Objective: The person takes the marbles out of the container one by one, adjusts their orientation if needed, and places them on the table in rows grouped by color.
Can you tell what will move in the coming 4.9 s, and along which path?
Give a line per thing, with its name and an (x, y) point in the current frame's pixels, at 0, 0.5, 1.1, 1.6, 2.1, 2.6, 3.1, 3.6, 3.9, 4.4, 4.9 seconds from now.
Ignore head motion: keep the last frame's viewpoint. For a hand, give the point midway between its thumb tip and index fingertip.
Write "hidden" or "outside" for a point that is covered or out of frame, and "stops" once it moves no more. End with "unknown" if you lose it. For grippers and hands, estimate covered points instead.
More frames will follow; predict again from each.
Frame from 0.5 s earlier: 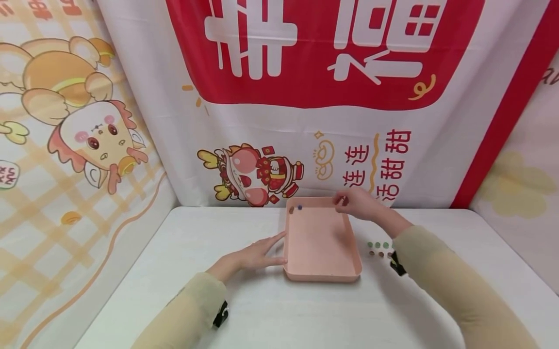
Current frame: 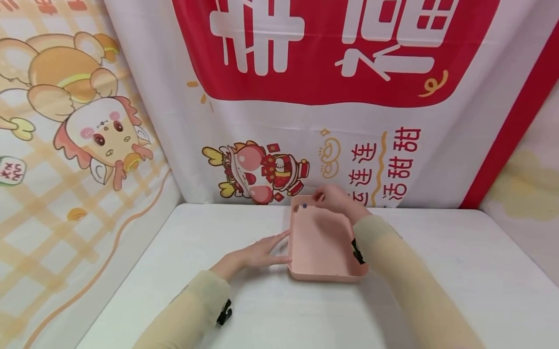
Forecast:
brown glass marble: (295, 210) (295, 210) (296, 213) (299, 216) (306, 216) (318, 207) (340, 203) (372, 217) (398, 226) (418, 243) (417, 255)
right hand: (309, 203) (294, 211) (289, 213) (295, 218) (302, 213) (311, 207) (333, 204) (367, 219) (391, 228) (411, 246) (411, 257)

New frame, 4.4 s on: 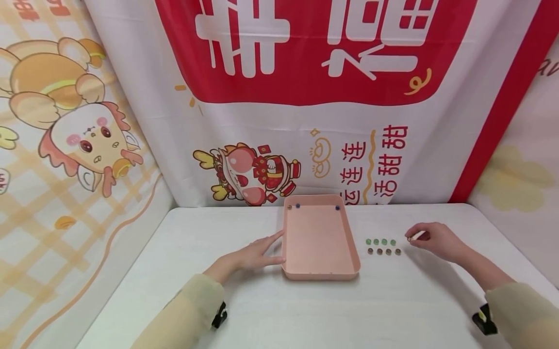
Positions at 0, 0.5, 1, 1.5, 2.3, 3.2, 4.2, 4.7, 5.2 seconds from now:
brown glass marble: (408, 238) (408, 250) stops
right hand: (402, 241) (402, 252) (402, 253) (398, 239) (351, 212) (301, 203) (283, 209) (283, 211) (282, 218)

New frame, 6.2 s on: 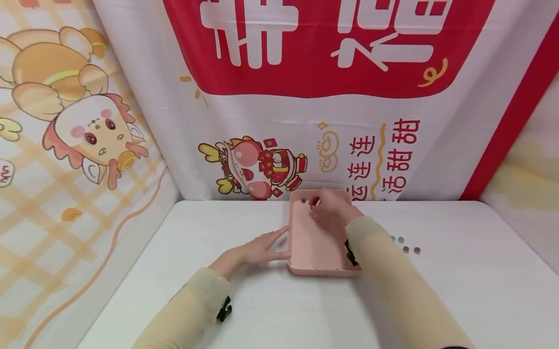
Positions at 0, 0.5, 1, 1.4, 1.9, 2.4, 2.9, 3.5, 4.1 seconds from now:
brown glass marble: (311, 207) (324, 206) (347, 215) (380, 224) (413, 234) (430, 249) (428, 250) (428, 250) hidden
right hand: (307, 210) (318, 208) (342, 217) (373, 225) (406, 236) (423, 251) (422, 252) (421, 251) (375, 238)

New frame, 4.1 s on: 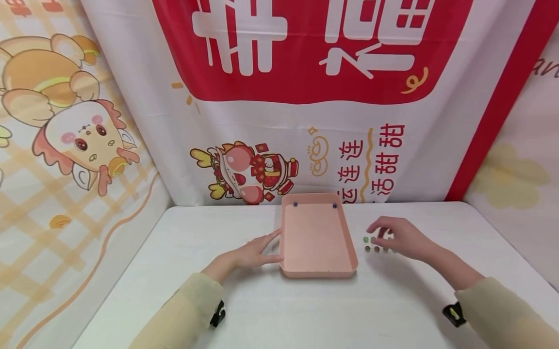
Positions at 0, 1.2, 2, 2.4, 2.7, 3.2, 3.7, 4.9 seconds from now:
brown glass marble: hidden hidden (304, 268) (316, 254) (332, 245) (368, 236) (405, 233) (427, 250)
right hand: (365, 238) (300, 271) (300, 267) (313, 255) (328, 247) (363, 238) (400, 235) (420, 251)

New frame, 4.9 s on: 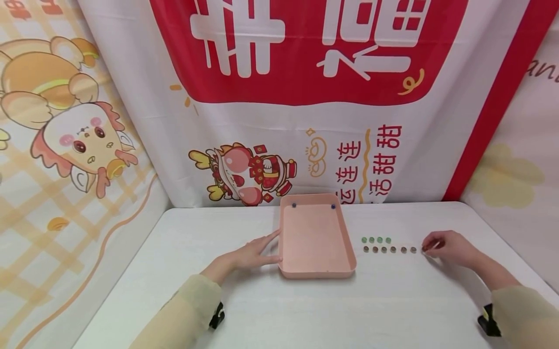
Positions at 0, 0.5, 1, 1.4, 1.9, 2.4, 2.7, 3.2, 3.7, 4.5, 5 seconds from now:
blue glass marble: hidden hidden hidden hidden hidden hidden hidden hidden hidden (330, 257) (362, 242)
right hand: (418, 251) (417, 251) (417, 242) (391, 230) (356, 235) (329, 250) (324, 259) (319, 270) (317, 270) (326, 257) (355, 243)

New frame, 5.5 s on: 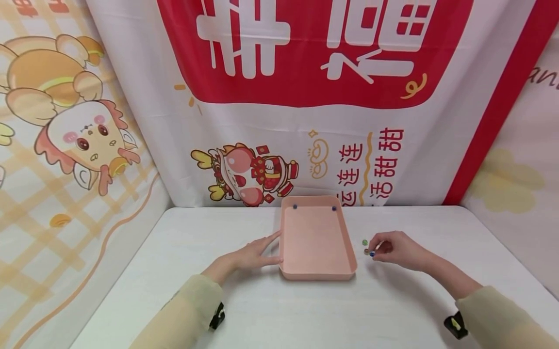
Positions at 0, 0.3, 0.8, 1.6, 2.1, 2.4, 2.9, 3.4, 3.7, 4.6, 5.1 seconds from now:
green glass marble: hidden hidden hidden hidden hidden hidden hidden hidden hidden (332, 251) (366, 241)
right hand: (366, 254) (367, 258) (364, 262) (364, 252) (336, 251) (321, 257) (307, 269) (303, 273) (303, 271) (327, 251) (361, 242)

